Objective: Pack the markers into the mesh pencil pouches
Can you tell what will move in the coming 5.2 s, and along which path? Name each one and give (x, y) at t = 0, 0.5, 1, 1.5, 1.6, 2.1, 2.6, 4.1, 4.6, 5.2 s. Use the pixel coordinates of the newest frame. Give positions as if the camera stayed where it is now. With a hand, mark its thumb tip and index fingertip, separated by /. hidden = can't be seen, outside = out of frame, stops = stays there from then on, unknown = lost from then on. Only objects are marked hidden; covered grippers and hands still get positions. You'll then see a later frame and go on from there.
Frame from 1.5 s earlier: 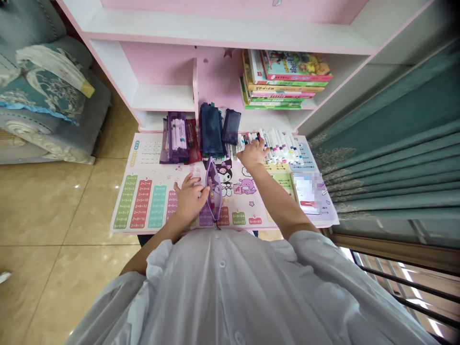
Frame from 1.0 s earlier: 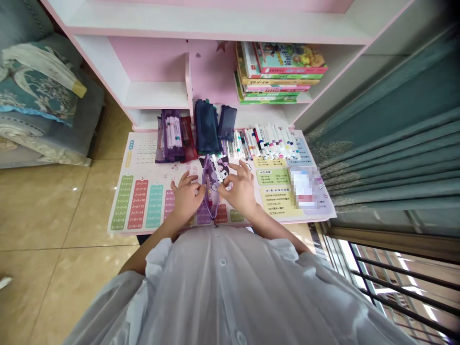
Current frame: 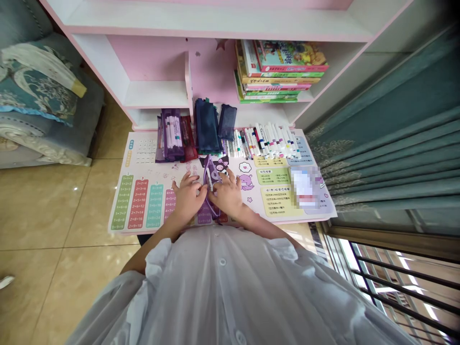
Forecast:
white marker with green cap: hidden hidden hidden (236, 143) (235, 146) (213, 181) (209, 181) (207, 190) stops
right hand: (211, 189)/(213, 190) (241, 152)/(242, 151) (235, 149)/(242, 146) (241, 152)/(242, 152) (241, 157)/(241, 160) (218, 196)/(221, 200) (211, 193)/(213, 194) (237, 147)/(245, 147) (237, 146)/(243, 147) (237, 153)/(243, 149)

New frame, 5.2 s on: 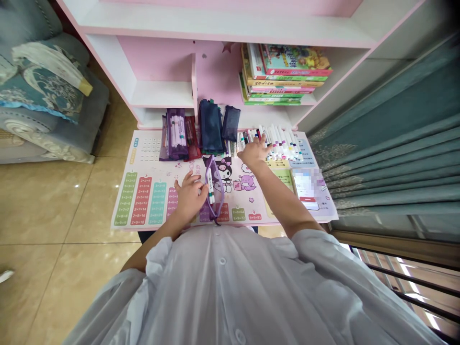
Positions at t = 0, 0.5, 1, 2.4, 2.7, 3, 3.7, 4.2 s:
white marker with teal cap: (239, 144) (218, 180) (211, 181) (212, 185) hidden hidden hidden hidden
white marker with pale cap: hidden hidden hidden (238, 147) (232, 164) (217, 179) (213, 181) (213, 187)
right hand: (240, 153)/(246, 150) (221, 195)/(223, 198) (214, 194)/(214, 190) (243, 156)/(246, 155) (237, 177)/(237, 182) (223, 193)/(223, 197) (215, 194)/(217, 195) (240, 157)/(240, 159)

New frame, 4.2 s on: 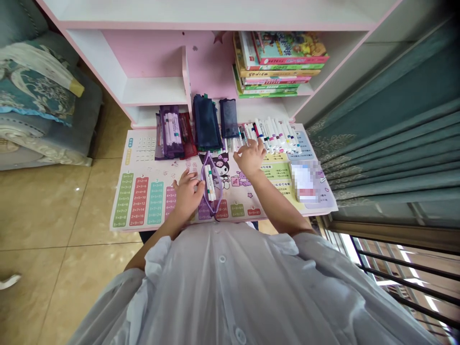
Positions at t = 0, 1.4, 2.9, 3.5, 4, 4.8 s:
white marker with green band: hidden hidden (238, 143) (231, 160) (211, 180) (212, 180)
right hand: (237, 153)/(237, 154) (216, 191)/(219, 194) (239, 147)/(243, 147) (235, 175)/(236, 180) (216, 192)/(217, 193) (215, 185)/(218, 186)

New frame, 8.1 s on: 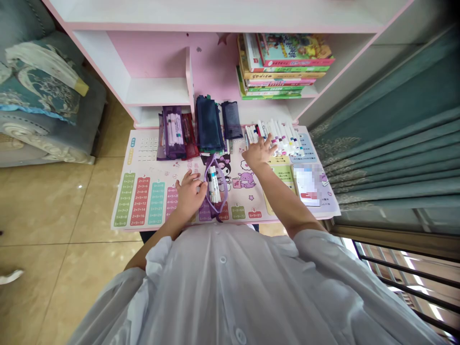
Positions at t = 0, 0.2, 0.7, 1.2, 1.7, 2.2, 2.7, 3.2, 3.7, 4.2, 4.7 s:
white marker with gray cap: (244, 143) (242, 146) (224, 179) (215, 181) (215, 186) hidden hidden hidden hidden hidden hidden
white marker with yellow cap: hidden hidden (241, 146) (241, 146) (241, 146) (240, 146) (239, 160) (216, 183) (213, 182) hidden hidden
left hand: (205, 184)/(205, 191) (204, 183)/(205, 191) (204, 183)/(205, 191) (204, 184)/(205, 190) (204, 184)/(204, 191) (203, 184)/(203, 191) (203, 183)/(204, 191) (202, 184)/(204, 191) (200, 186)/(203, 189) (194, 184)/(201, 184) (195, 174)/(199, 176)
right hand: (246, 151)/(251, 149) (244, 155)/(250, 152) (227, 190)/(231, 196) (214, 193)/(216, 193) (224, 171)/(226, 172) (242, 148)/(245, 147) (244, 167)/(244, 169) (221, 195)/(222, 197) (219, 188)/(219, 188) (228, 162)/(219, 160) (230, 175)/(228, 175)

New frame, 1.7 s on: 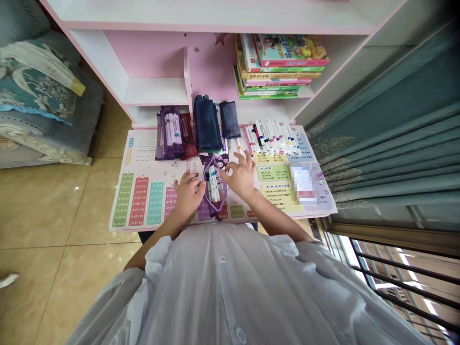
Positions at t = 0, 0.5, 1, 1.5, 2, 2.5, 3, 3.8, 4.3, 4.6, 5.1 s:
purple mesh pencil pouch: (214, 184) (214, 185) (214, 185) (212, 185) (211, 186) (209, 187) (205, 184) (196, 182) stops
white marker with yellow cap: (239, 146) (238, 145) (238, 159) (215, 182) (212, 181) hidden hidden hidden hidden hidden hidden
left hand: (203, 183)/(203, 191) (202, 183)/(202, 190) (202, 183)/(203, 191) (201, 183)/(203, 190) (199, 186)/(202, 188) (193, 183)/(200, 184) (194, 173)/(198, 175) (224, 188)/(224, 184) (224, 183)/(224, 186) stops
right hand: (223, 170)/(225, 171) (240, 148)/(244, 147) (242, 167)/(243, 169) (220, 194)/(221, 196) (218, 187)/(218, 187) (227, 162)/(218, 160) (229, 174)/(226, 175) (229, 185)/(229, 186) stops

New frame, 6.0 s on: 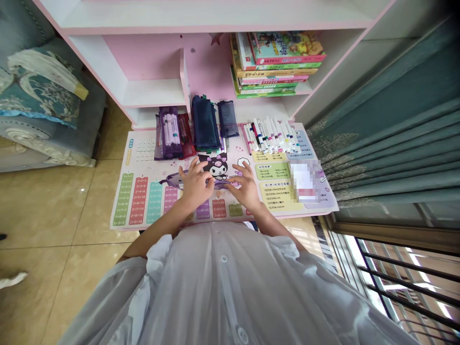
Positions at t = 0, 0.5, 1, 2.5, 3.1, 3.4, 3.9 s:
purple mesh pencil pouch: (199, 181) (203, 181) (205, 182) stops
left hand: (211, 178)/(211, 184) (204, 177)/(205, 182) (200, 177)/(201, 182) (189, 176)/(189, 181) (183, 174)/(183, 179) (178, 173)/(179, 177) (175, 172)/(175, 176)
right hand: (227, 184)/(227, 184) (229, 183)/(229, 183) (229, 182)/(229, 182) (233, 181)/(234, 180) (237, 179)/(237, 179) stops

